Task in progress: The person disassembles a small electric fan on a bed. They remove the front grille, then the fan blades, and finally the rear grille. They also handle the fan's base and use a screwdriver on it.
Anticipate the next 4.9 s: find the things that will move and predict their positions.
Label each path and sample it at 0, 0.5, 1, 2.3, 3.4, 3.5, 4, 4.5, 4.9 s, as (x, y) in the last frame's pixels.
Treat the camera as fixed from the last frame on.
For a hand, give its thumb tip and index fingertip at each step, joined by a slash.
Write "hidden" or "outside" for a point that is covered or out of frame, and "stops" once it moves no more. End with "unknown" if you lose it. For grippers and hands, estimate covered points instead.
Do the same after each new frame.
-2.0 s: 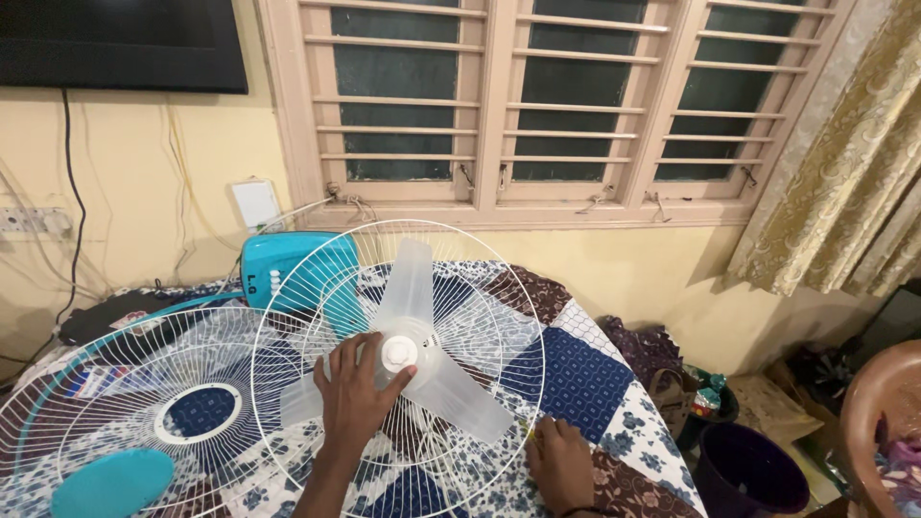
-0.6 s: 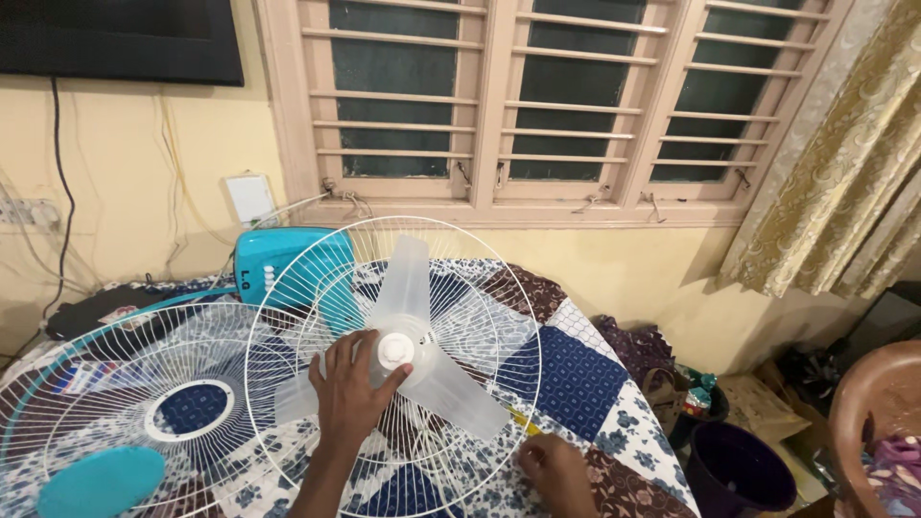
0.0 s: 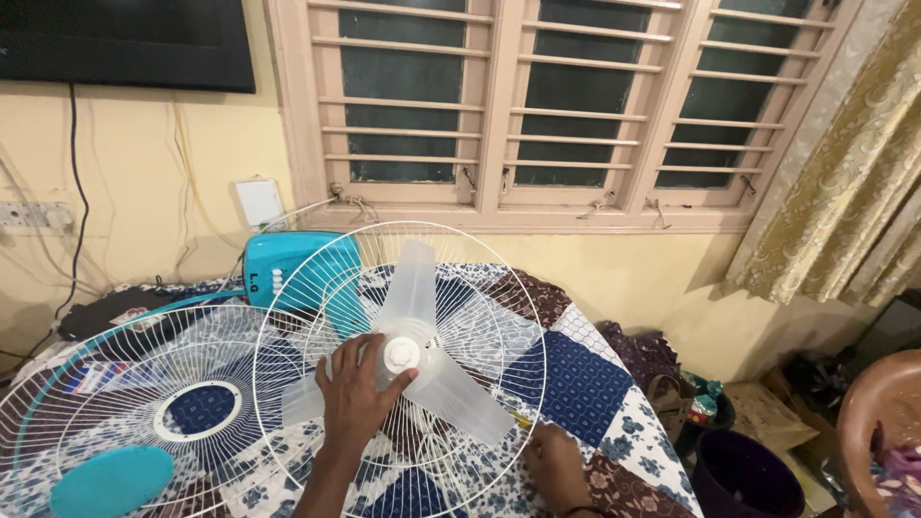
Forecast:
round white blade-locking cap: (400, 354) (400, 354) (400, 354) (407, 356) (418, 359) (416, 359) (412, 355) (409, 364) (412, 363)
left hand: (413, 373)/(381, 340) (424, 383)/(386, 349) (390, 368)/(385, 325) (427, 361)/(393, 368) (431, 368)/(402, 353) (432, 366)/(400, 355) (427, 348)/(401, 375) (386, 369)/(378, 353) (401, 404)/(430, 388)
right hand: (524, 439)/(527, 430) (448, 358)/(456, 339) (436, 356)/(448, 342) (441, 366)/(451, 354) (445, 375)/(454, 359) stops

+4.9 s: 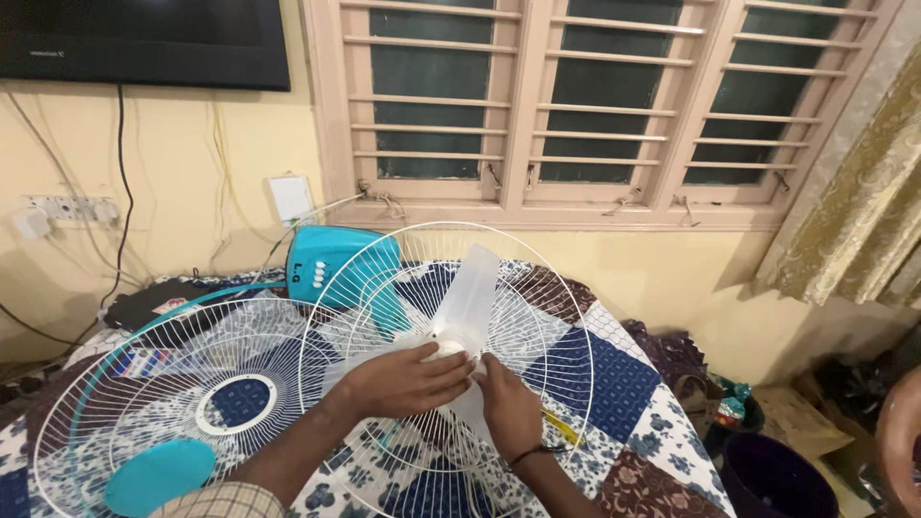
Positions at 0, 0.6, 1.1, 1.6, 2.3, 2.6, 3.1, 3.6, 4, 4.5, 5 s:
left hand: (439, 396)/(468, 381) (439, 379)/(459, 357) (455, 376)/(458, 348) (426, 380)/(447, 347) (448, 372)/(437, 344) (459, 367)/(438, 348) (463, 347)/(437, 369) (419, 381)/(457, 353) (433, 373)/(456, 344) (461, 363)/(440, 356) (462, 346)/(435, 364)
right hand: (481, 375)/(489, 357) (479, 373)/(487, 355) (480, 375)/(488, 356) (486, 381)/(499, 349) (475, 385)/(472, 345) (472, 389)/(476, 350) stops

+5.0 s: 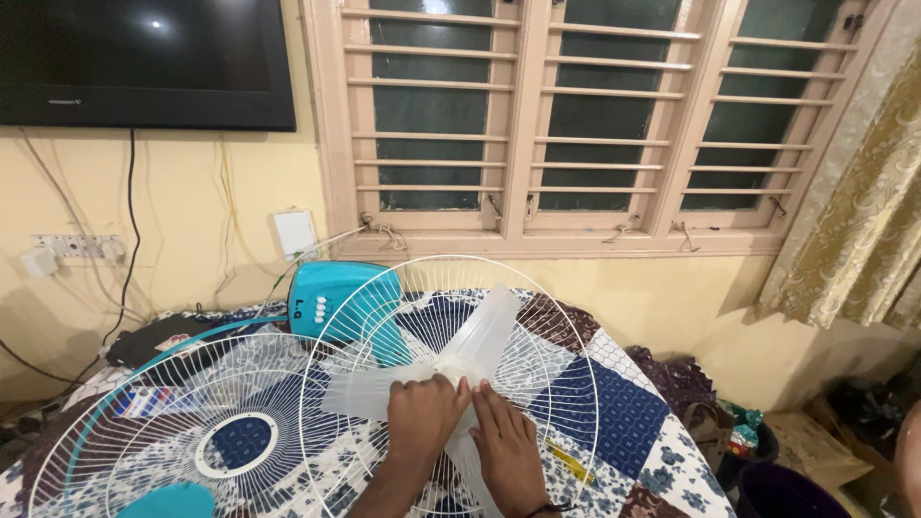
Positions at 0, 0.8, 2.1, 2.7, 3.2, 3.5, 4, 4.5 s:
left hand: (464, 384)/(437, 403) (458, 408)/(440, 385) (429, 407)/(431, 373) (462, 379)/(436, 406) (465, 399)/(436, 389) (408, 385)/(394, 373) (398, 405)/(390, 370) (398, 408)/(385, 375)
right hand: (474, 431)/(479, 391) (475, 430)/(480, 391) (474, 430)/(478, 391) (477, 429)/(481, 390) (476, 432)/(479, 390) (482, 420)/(469, 377) (455, 414)/(440, 396) (431, 395)/(439, 386)

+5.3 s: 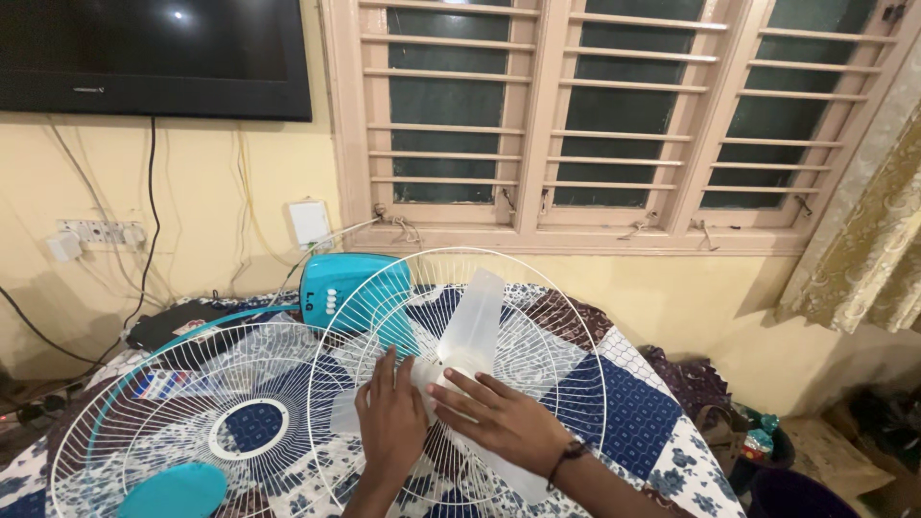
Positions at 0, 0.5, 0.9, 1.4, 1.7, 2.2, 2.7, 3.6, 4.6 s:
left hand: (415, 387)/(406, 356) (405, 395)/(402, 363) (401, 397)/(397, 364) (393, 408)/(397, 373) (397, 405)/(402, 373) (417, 391)/(421, 360) (417, 397)/(420, 365) (415, 395)/(414, 366) (459, 399)/(465, 374)
right hand: (473, 428)/(439, 406) (453, 410)/(443, 393) (440, 390)/(447, 386) (468, 396)/(431, 367) (467, 407)/(435, 387) (465, 405)/(447, 379) (451, 396)/(451, 376) (486, 394)/(500, 365) (513, 412)/(520, 412)

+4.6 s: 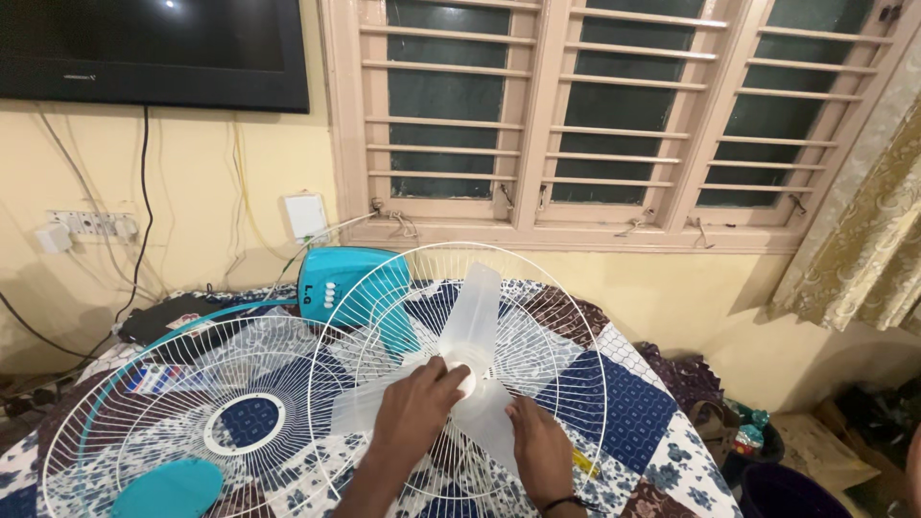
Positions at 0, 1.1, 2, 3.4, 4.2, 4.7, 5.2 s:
left hand: (455, 396)/(462, 370) (474, 378)/(443, 389) (456, 414)/(418, 366) (439, 417)/(415, 368) (384, 382)/(373, 357) (414, 388)/(409, 360) (472, 383)/(446, 372)
right hand: (509, 409)/(516, 408) (510, 413)/(517, 408) (508, 413)/(506, 368) (472, 405)/(486, 366) (463, 407)/(449, 386) (448, 382)/(459, 374) (524, 396)/(524, 376)

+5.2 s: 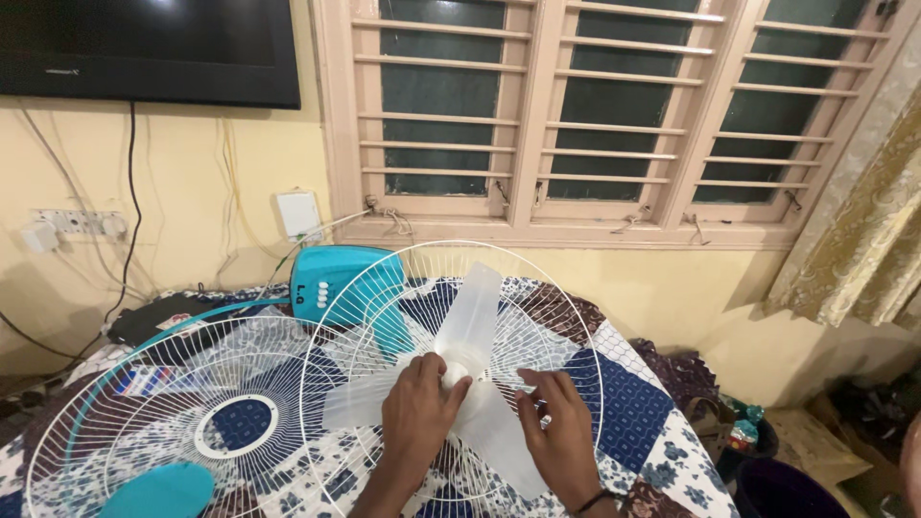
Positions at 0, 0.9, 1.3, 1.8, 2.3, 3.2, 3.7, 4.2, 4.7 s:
left hand: (467, 383)/(441, 372) (394, 367)/(411, 371) (465, 371)/(449, 370) (440, 407)/(462, 385) (405, 414)/(406, 393) (399, 409)/(403, 390) (425, 391)/(422, 366) (405, 398)/(403, 376) (396, 403)/(395, 382)
right hand: (520, 396)/(520, 375) (518, 412)/(521, 396) (479, 427)/(490, 381) (478, 405)/(475, 355) (481, 406)/(433, 383) (439, 381)/(460, 379) (460, 397)/(473, 363) (465, 419)/(438, 403) (436, 390)/(455, 378)

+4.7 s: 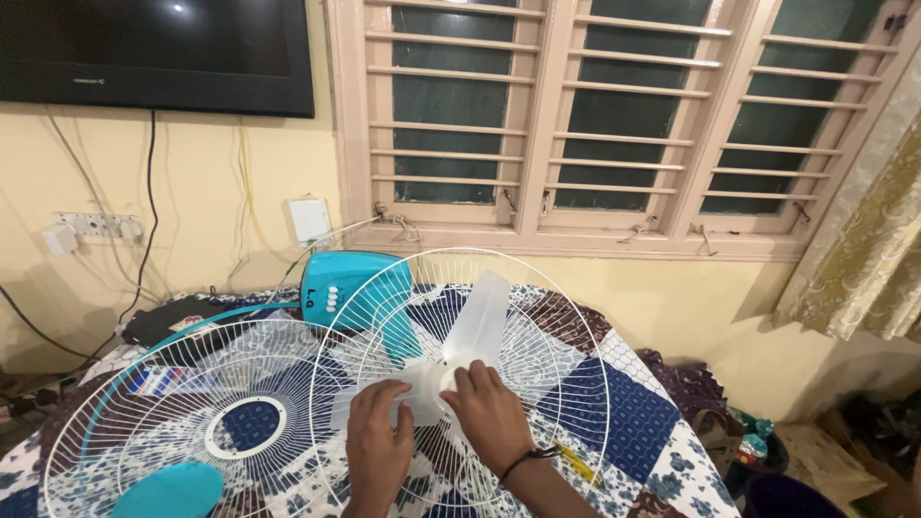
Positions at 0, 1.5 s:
left hand: (404, 407)/(403, 386) (422, 492)/(419, 485)
right hand: (444, 395)/(462, 384) (438, 508)/(440, 498)

